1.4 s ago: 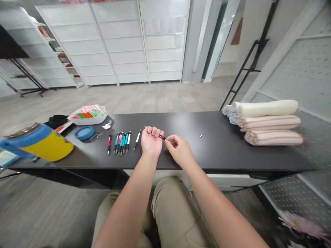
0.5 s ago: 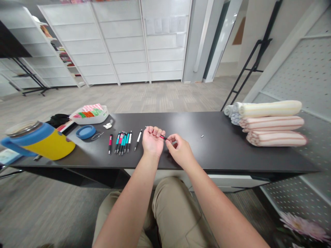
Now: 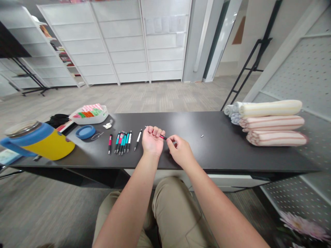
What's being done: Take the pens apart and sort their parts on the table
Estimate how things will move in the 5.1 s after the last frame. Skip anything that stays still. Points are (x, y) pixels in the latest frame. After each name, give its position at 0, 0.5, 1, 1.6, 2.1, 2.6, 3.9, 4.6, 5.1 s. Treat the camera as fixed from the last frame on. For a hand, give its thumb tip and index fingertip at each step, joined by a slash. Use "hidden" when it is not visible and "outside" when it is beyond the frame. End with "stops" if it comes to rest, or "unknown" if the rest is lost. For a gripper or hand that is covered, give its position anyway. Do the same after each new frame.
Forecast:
pink pen barrel: (158, 135) (158, 135) (156, 133) (156, 133) (157, 133) (157, 133) (161, 130) (144, 129) (140, 138)
black pen grip tube: (165, 138) (165, 138) (164, 138) (164, 138) (164, 138) (164, 138) hidden hidden (144, 151)
left hand: (151, 126)/(151, 133) (149, 126)/(151, 133) (148, 124)/(150, 126) (151, 124)/(151, 127) (151, 125)/(152, 127) (151, 125)/(152, 127) (159, 124)/(158, 121) (143, 122)/(144, 120) (142, 132)/(146, 130)
right hand: (168, 140)/(168, 143) (168, 141)/(168, 142) (167, 142)/(167, 142) (166, 142)/(166, 143) (167, 142)/(166, 144) (167, 141)/(166, 143) (169, 139)/(167, 142) (168, 140)/(167, 143) (162, 141)/(164, 136)

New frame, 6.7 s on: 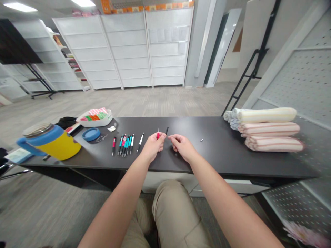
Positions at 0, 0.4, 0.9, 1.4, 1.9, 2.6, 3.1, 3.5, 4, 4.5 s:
pink pen barrel: (158, 136) (159, 137) (160, 138) (164, 143) (160, 140) (164, 141) (165, 141) (165, 141) (166, 142) (168, 143)
black pen grip tube: (167, 131) (169, 135) (172, 141) (174, 146) (169, 142) stops

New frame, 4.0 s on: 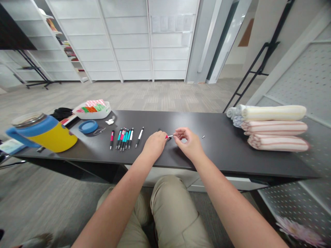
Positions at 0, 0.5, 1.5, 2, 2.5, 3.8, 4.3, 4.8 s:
pink pen barrel: (166, 137) (168, 139) (161, 131) (165, 133) (166, 134) (167, 139) stops
black pen grip tube: (170, 138) (171, 136) (175, 132) (176, 131) (173, 134) (172, 139) stops
right hand: (176, 138)/(176, 132) (174, 141)/(172, 137) (176, 135)/(174, 133) (178, 134)/(175, 131) (176, 135)/(172, 133) (170, 140)/(170, 141) stops

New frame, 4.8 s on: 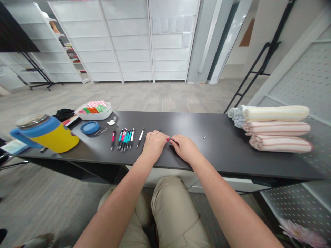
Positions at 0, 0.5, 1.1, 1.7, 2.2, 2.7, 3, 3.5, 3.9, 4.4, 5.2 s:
pink pen barrel: (168, 139) (153, 134) (166, 136) (168, 133) (169, 134) (169, 136) (168, 135) (169, 135) (169, 136) (169, 137) (167, 134)
black pen grip tube: (173, 141) (160, 131) (173, 133) (174, 132) (175, 133) (175, 136) (175, 133) (176, 134) (175, 135) (176, 136) (173, 133)
left hand: (167, 140)/(168, 139) (163, 135)/(156, 134) (171, 136)/(172, 136) (170, 135)/(170, 134) (170, 137)/(172, 135) (171, 139)/(172, 137) (170, 136)/(170, 135) (170, 137)/(171, 136) (171, 138)/(172, 136) (171, 139)/(170, 138) (169, 137)/(170, 134)
right hand: (171, 141)/(171, 144) (175, 136)/(176, 137) (175, 136)/(174, 136) (179, 134)/(179, 131) (179, 135)/(176, 133) (173, 140)/(172, 133) (183, 132)/(181, 128) (181, 134)/(184, 128) (179, 135)/(183, 129) (179, 137)/(182, 130) (199, 131)/(201, 130)

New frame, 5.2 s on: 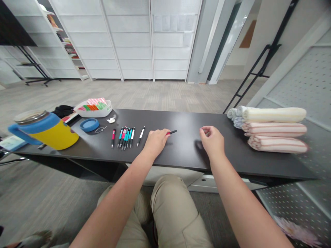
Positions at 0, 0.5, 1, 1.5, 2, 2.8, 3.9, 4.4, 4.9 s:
pink pen barrel: (168, 133) (170, 135) (172, 137) (175, 138) (176, 139) (174, 138) (175, 138) (167, 126) (141, 133)
black pen grip tube: (173, 132) (175, 133) (178, 137) (181, 138) (182, 139) (180, 139) (181, 139) (175, 130) (150, 138)
silver pen tip: (202, 137) (201, 137) (187, 139) (187, 139) (187, 140) (185, 139) hidden hidden (152, 140)
small black pen cap: hidden hidden hidden hidden hidden hidden hidden (159, 121) (134, 126)
left hand: (169, 136)/(170, 133) (171, 137)/(171, 135) (174, 139)/(175, 137) (177, 141)/(179, 139) (177, 142)/(179, 140) (175, 140)/(177, 138) (175, 140)/(175, 138) (163, 125)/(164, 124) (131, 120)/(140, 133)
right hand: (199, 131)/(201, 130) (202, 136)/(203, 138) (188, 138)/(189, 138) (185, 141)/(187, 140) (185, 142)/(186, 140) (185, 141)/(184, 144) (187, 140)/(186, 146) unknown

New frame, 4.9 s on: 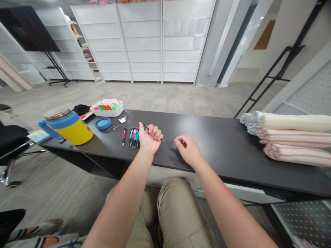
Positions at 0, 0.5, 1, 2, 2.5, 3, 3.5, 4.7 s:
pink pen barrel: (152, 133) (152, 134) (172, 134) (175, 135) (170, 136) (172, 136) (158, 136) hidden
black pen grip tube: (160, 139) (161, 141) hidden hidden (171, 146) (172, 145) hidden hidden
small black pen cap: (145, 126) (146, 128) (173, 133) (177, 132) (169, 127) (171, 128) (157, 131) hidden
bunch of colored pens: (133, 138) (133, 138) (133, 138) (133, 138) (133, 138) (133, 138) (137, 138) (149, 131)
left hand: (142, 120)/(150, 133) (145, 121)/(150, 135) (172, 133)/(171, 143) (177, 137)/(178, 137) (171, 130)/(174, 132) (162, 137)/(163, 131) (136, 130)/(133, 127) (151, 135)/(147, 131)
right hand: (176, 140)/(175, 143) (174, 142)/(175, 145) (176, 142)/(175, 146) (175, 143)/(174, 145) (172, 145)/(172, 148) (171, 144)/(175, 148) (158, 140)/(161, 142) (167, 138)/(165, 142)

